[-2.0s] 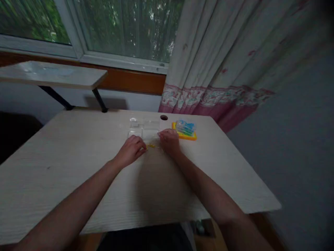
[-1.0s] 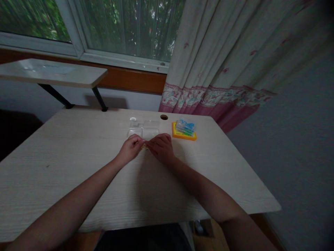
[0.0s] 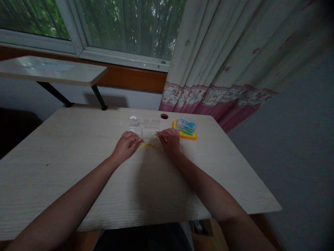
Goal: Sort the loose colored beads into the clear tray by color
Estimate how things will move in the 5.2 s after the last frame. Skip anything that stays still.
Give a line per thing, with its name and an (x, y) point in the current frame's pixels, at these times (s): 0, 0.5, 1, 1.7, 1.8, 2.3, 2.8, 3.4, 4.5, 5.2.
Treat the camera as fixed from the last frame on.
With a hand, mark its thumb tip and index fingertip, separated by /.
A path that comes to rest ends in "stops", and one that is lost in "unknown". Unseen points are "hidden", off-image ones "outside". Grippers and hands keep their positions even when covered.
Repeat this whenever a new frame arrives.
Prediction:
small pale bead: hidden hidden hidden hidden hidden hidden (143, 148) (143, 144) (149, 139) (157, 133)
left hand: (141, 140)/(142, 142) (139, 146)/(142, 144) (136, 152)/(136, 150) (139, 145)/(143, 143) (139, 145)/(143, 143) (142, 149)/(142, 147) (142, 149)/(143, 147) (142, 145)/(142, 143) stops
right hand: (157, 135)/(156, 135) (159, 133)/(159, 134) (160, 133)/(158, 133) (161, 133)/(158, 132) (161, 133)/(158, 132) (161, 133)/(158, 132) (161, 133)/(157, 132) (152, 142)/(149, 139) (152, 141)/(149, 140) (159, 133)/(158, 134)

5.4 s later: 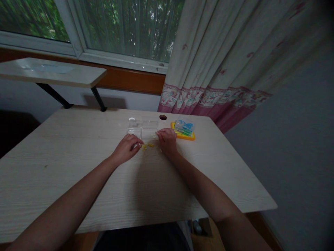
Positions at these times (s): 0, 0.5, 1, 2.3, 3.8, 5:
small pale bead: hidden hidden hidden (142, 143) (144, 142) (157, 132)
right hand: (158, 133)/(157, 134) (158, 133)/(156, 135) (158, 133)/(155, 135) (153, 137)/(152, 138) (147, 144)/(144, 143) (159, 131)/(158, 132)

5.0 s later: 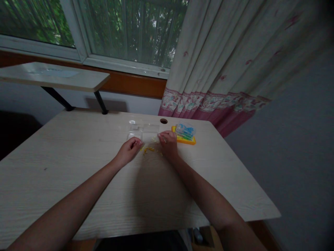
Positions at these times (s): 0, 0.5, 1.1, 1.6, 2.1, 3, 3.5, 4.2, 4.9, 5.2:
small pale bead: hidden hidden hidden hidden hidden (143, 150) (143, 147) (144, 146) (158, 136) (158, 136)
left hand: (142, 143)/(141, 145) (142, 143)/(142, 148) (144, 145)/(142, 152) (142, 149)/(143, 147) (142, 151)/(143, 147) (143, 151)/(143, 149) (143, 148)/(143, 147) stops
right hand: (160, 135)/(158, 136) (146, 149)/(144, 145) (146, 149)/(144, 149) (157, 138)/(156, 138) (157, 138)/(156, 138) (157, 137)/(156, 138) (154, 141)/(152, 140) (147, 149)/(145, 148) (160, 135)/(159, 137) (160, 136)/(159, 138)

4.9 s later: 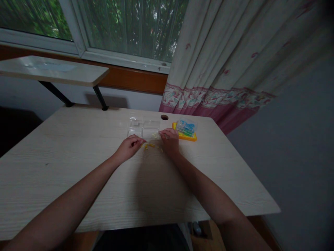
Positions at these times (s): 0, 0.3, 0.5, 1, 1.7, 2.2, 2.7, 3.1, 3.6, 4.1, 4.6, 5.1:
small pale bead: hidden hidden hidden hidden hidden (144, 144) (145, 141) (145, 142) (155, 134) (156, 132) hidden hidden
left hand: (143, 142)/(146, 142) (143, 142)/(146, 142) (144, 142)/(146, 143) (143, 143)/(146, 142) (142, 147)/(143, 147) (144, 144)/(143, 146) (144, 140)/(143, 144) (144, 140)/(143, 145) (143, 140)/(146, 142) (143, 142)/(145, 141) (140, 148)/(143, 144) (140, 145)/(140, 146)
right hand: (161, 132)/(160, 133) (160, 132)/(160, 134) (161, 131)/(159, 134) (161, 131)/(160, 133) (161, 131)/(160, 133) (156, 135)/(155, 136) (147, 144)/(146, 141) (148, 145)/(146, 143) (156, 135)/(155, 135) stops

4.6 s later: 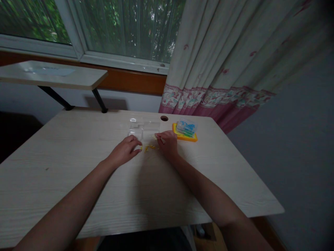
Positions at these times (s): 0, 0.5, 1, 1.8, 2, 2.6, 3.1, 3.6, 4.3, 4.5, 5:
small pale bead: hidden (142, 147) (144, 143) (156, 133) (157, 132) hidden hidden hidden hidden hidden hidden
small pale bead: hidden hidden hidden hidden hidden hidden (145, 148) (145, 145) (146, 144) (149, 141) (158, 132)
left hand: (141, 150)/(144, 146) (141, 147)/(141, 148) (145, 142)/(143, 147) (143, 143)/(145, 144) (143, 144)/(146, 143) (143, 147)/(147, 145) (144, 148)/(146, 147) (144, 145)/(144, 145) (146, 143)/(143, 149) stops
right hand: (157, 136)/(156, 136) (157, 136)/(155, 136) (148, 147)/(145, 145) (158, 134)/(157, 134) (159, 134)/(157, 134) (157, 135)/(155, 137) (156, 136)/(154, 137) (154, 139)/(152, 139) (148, 148)/(146, 147) (151, 143)/(149, 143) (161, 133)/(158, 132)

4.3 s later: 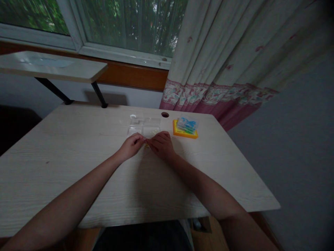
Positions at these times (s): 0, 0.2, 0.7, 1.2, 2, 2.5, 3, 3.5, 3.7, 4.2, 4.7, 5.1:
small pale bead: (146, 139) (149, 137) (159, 128) hidden hidden hidden hidden hidden hidden hidden hidden hidden
small pale bead: hidden hidden hidden hidden (144, 145) (144, 138) (144, 140) (149, 136) (157, 130) (156, 129) hidden hidden
left hand: (146, 139)/(143, 145) (145, 138)/(146, 142) (144, 138)/(147, 141) (143, 143)/(148, 141) (144, 144)/(144, 144) (143, 138)/(142, 140) (144, 138)/(143, 144) (143, 137)/(145, 140) (143, 137)/(146, 137) (143, 139)/(146, 138) (144, 144)/(150, 141) (144, 144)/(146, 144)
right hand: (148, 144)/(146, 143) (151, 139)/(149, 139) (161, 129)/(159, 129) (160, 130)/(157, 130) (158, 130)/(156, 132) (148, 142)/(145, 139) (146, 143)/(145, 142) (151, 137)/(149, 137) (158, 130)/(157, 131) stops

